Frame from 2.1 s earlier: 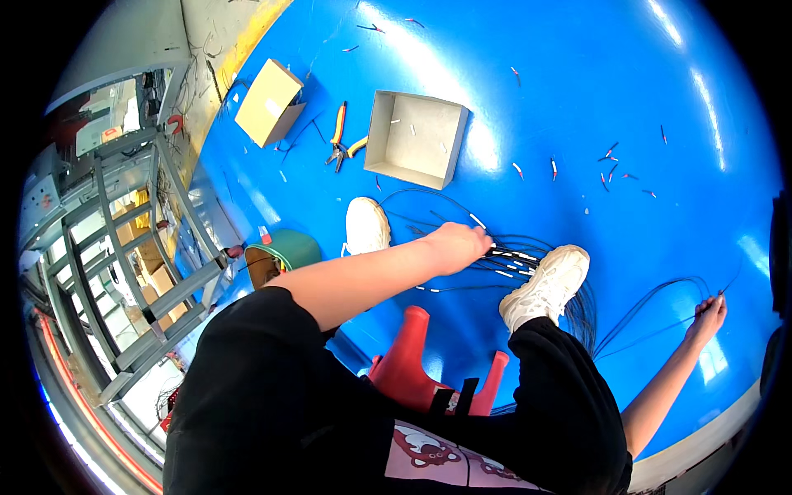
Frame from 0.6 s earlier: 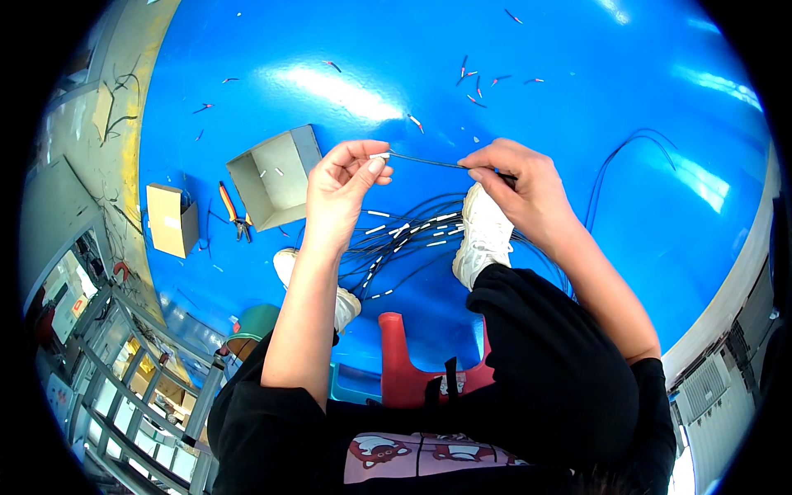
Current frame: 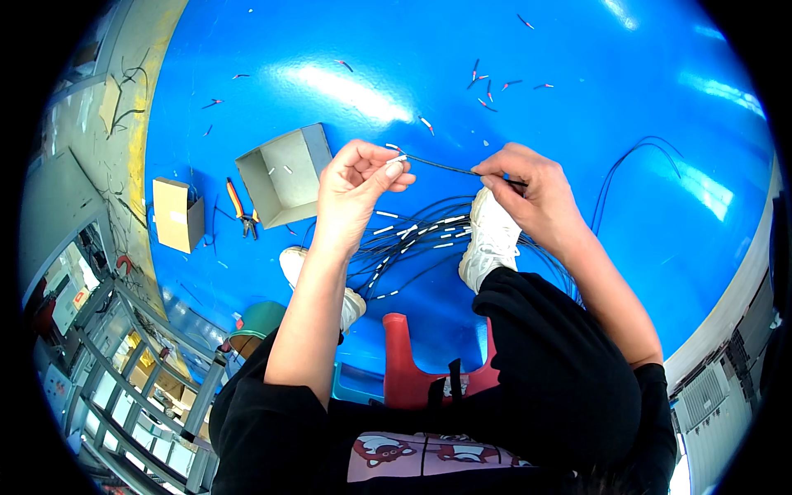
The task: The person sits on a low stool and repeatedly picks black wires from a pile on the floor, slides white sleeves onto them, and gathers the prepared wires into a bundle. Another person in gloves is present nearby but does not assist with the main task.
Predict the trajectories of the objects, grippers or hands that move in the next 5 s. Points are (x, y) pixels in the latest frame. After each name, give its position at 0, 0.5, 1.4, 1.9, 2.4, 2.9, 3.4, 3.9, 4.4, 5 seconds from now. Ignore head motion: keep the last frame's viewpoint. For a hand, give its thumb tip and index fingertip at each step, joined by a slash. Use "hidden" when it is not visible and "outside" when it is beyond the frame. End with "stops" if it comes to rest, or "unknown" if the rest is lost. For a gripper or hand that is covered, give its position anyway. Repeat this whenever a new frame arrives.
long black wire: (483, 174) (485, 186) (487, 185) (485, 203) (495, 184) (515, 171) (518, 175) (535, 172) (532, 277) (474, 489)
short black wire offcut: (394, 147) (394, 147) (394, 147) (394, 147) (395, 143) (475, 168) (480, 168) (496, 160) (479, 164) hidden
small white sleeve: (397, 160) (410, 168) (421, 170) (471, 194) (488, 177) (504, 158) (508, 160) (529, 158) hidden hidden
small white sleeve: (392, 146) (392, 146) (392, 146) (392, 146) (424, 155) (466, 168) (471, 167) (403, 150) hidden hidden
left hand: (398, 160)/(396, 156) (408, 169)/(409, 162) (411, 165)/(414, 160) (463, 191)/(466, 186) (395, 149)/(391, 145) (469, 172)/(470, 165) (466, 171)/(471, 160) (409, 150)/(410, 147) (484, 273)/(491, 245) outside
right hand: (490, 179)/(482, 173) (490, 189)/(482, 183) (497, 188)/(490, 183) (479, 202)/(480, 203) (493, 183)/(493, 185) (491, 177)/(492, 178) (487, 173)/(490, 181) (505, 168)/(508, 174) (536, 186)/(525, 183) (479, 478)/(476, 457)

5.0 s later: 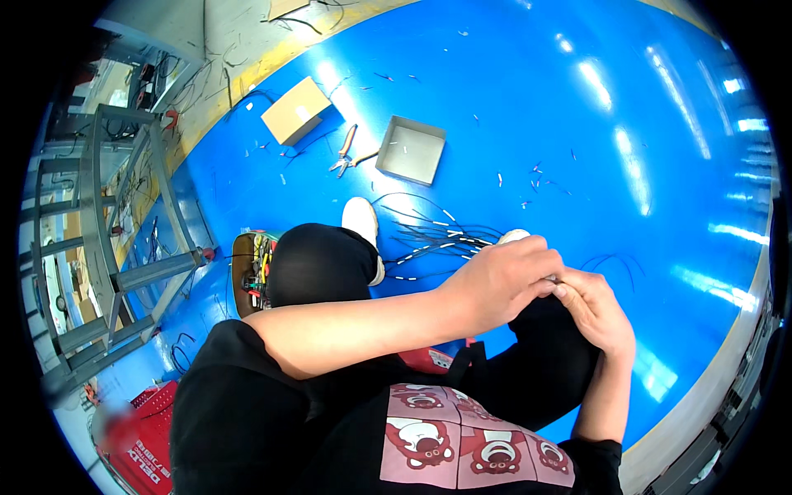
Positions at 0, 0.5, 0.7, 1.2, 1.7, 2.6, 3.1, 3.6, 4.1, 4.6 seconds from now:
long black wire: (557, 282) (534, 215) (543, 209) (548, 206) (558, 207) (568, 202) (582, 220) (605, 256) (606, 259) (584, 251)
left hand: (549, 284)/(548, 277) (527, 205)/(519, 194) (523, 202)/(517, 187) (536, 213)/(529, 196) (535, 205)/(538, 199) (556, 186)/(551, 184) (572, 214)/(563, 212) (598, 246)/(592, 242) (597, 250)/(596, 250) (582, 240)/(579, 236)
right hand: (553, 287)/(545, 283) (544, 215)/(543, 214) (552, 210)/(551, 215) (554, 209)/(555, 214) (563, 203)/(563, 209) (570, 208)/(570, 207) (582, 228)/(582, 224) (598, 261)/(602, 258) (594, 266)/(595, 257) (583, 254)/(577, 262)

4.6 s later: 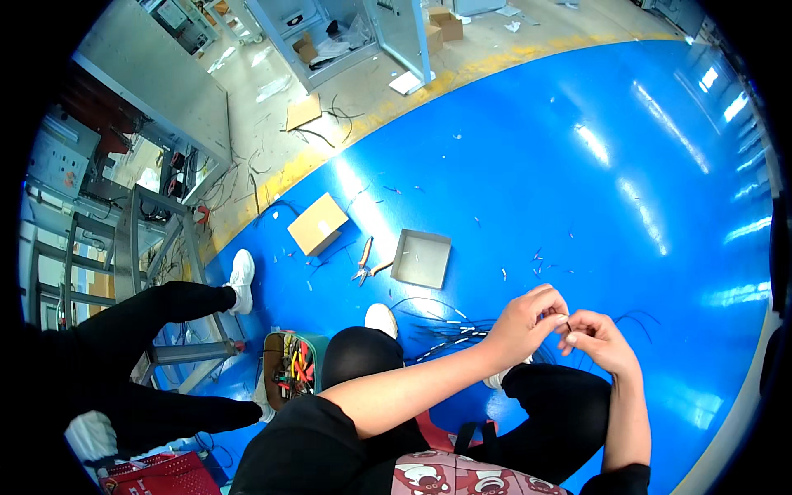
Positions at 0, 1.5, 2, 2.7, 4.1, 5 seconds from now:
short black wire offcut: (504, 273) (506, 270) (530, 283) (525, 282) hidden hidden
small white sleeve: (504, 272) (505, 269) (525, 285) (520, 281) (436, 257) (437, 259)
left hand: (564, 320)/(561, 317) (497, 268)/(502, 265) (519, 286)/(519, 288) (523, 287)/(521, 285) (435, 265)/(433, 264) (428, 263)/(428, 261)
right hand: (570, 331)/(567, 339) (534, 313)/(532, 311) (530, 288)/(529, 288) (524, 292)/(526, 295) (540, 298)/(541, 289) (534, 303)/(531, 297)

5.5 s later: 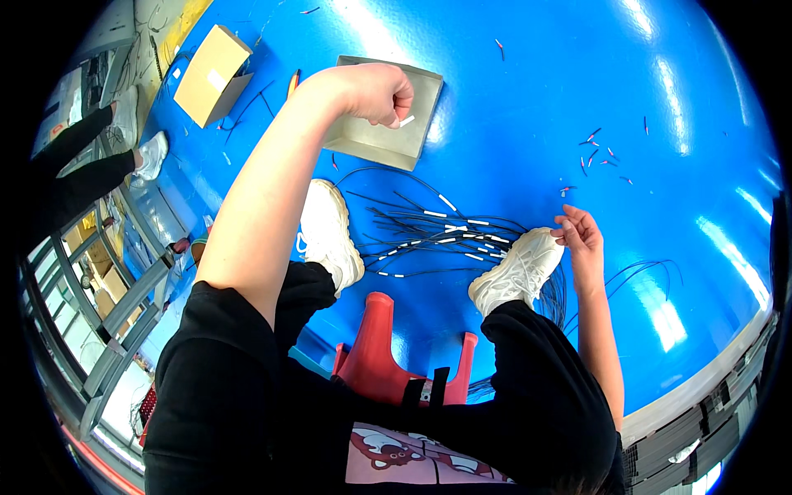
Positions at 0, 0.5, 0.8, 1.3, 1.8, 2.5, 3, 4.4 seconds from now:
small white sleeve: (406, 120) (406, 117) (409, 115) (409, 116) (409, 116) (409, 115) (416, 87) (470, 64)
left hand: (389, 125)/(391, 120) (392, 120)/(396, 114) (392, 115)/(397, 113) (357, 96)/(362, 93) (378, 96)/(381, 92) (401, 115)/(398, 112) (415, 91)/(415, 90) (475, 61)/(469, 57)
right hand: (565, 222)/(562, 209) (565, 224)/(562, 212) (566, 226)/(563, 214) (562, 227)/(558, 216) (563, 229)/(559, 218) (556, 233)/(552, 224) stops

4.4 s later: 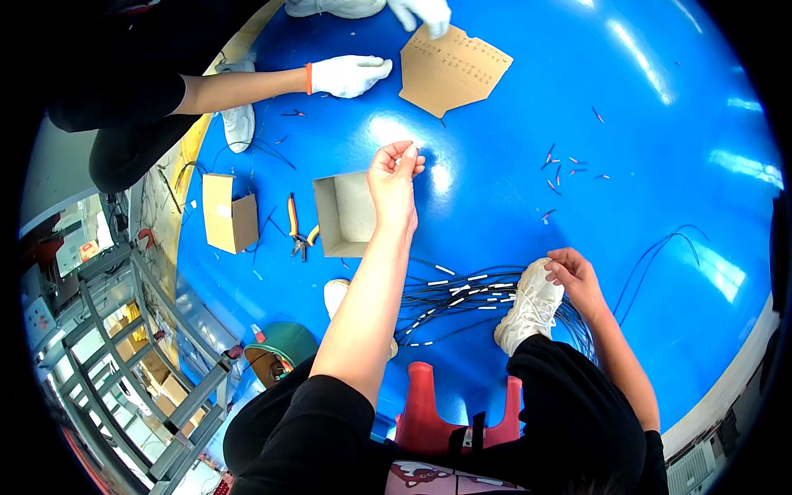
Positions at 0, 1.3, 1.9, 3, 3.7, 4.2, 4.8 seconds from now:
long black wire: (647, 252) (647, 252) (625, 260) (604, 397) (486, 415) (497, 394) (510, 376)
left hand: (414, 146)/(409, 143) (417, 157)/(414, 153) (462, 286)/(465, 282) (453, 479)/(456, 467) (438, 446)/(439, 437) (448, 430)/(445, 420) (465, 413)/(461, 398)
right hand: (553, 265)/(549, 257) (571, 261)/(568, 254) (618, 271)/(620, 272) (575, 470)/(571, 450) (463, 451)/(452, 445) (485, 433)/(476, 428) (492, 419)/(489, 418)

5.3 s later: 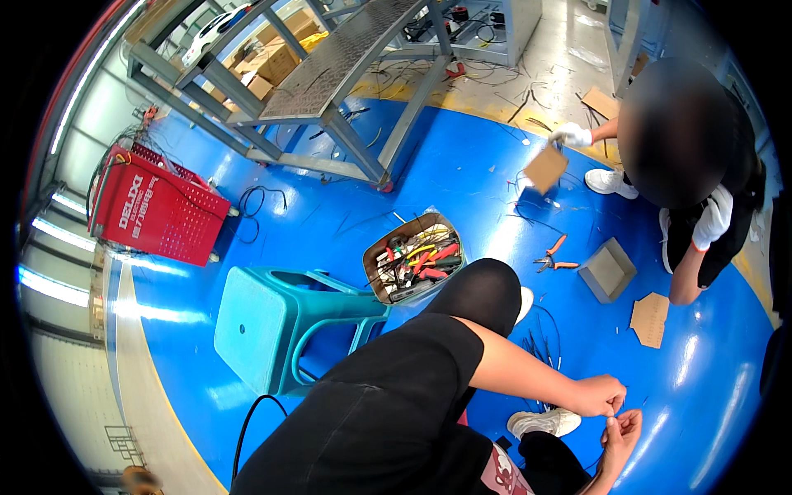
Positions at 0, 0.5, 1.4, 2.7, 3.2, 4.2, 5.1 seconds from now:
left hand: (607, 416)/(609, 410) (606, 419)/(608, 412) (619, 385)/(619, 377) (629, 395)/(633, 387) (627, 396)/(630, 393) (620, 404)/(619, 404) (624, 405)/(623, 402)
right hand: (610, 416)/(620, 419) (608, 419)/(616, 417) (619, 411)/(620, 412) (618, 422)/(618, 430) (619, 420)/(619, 426) (612, 422)/(615, 423) (609, 425)/(601, 428)

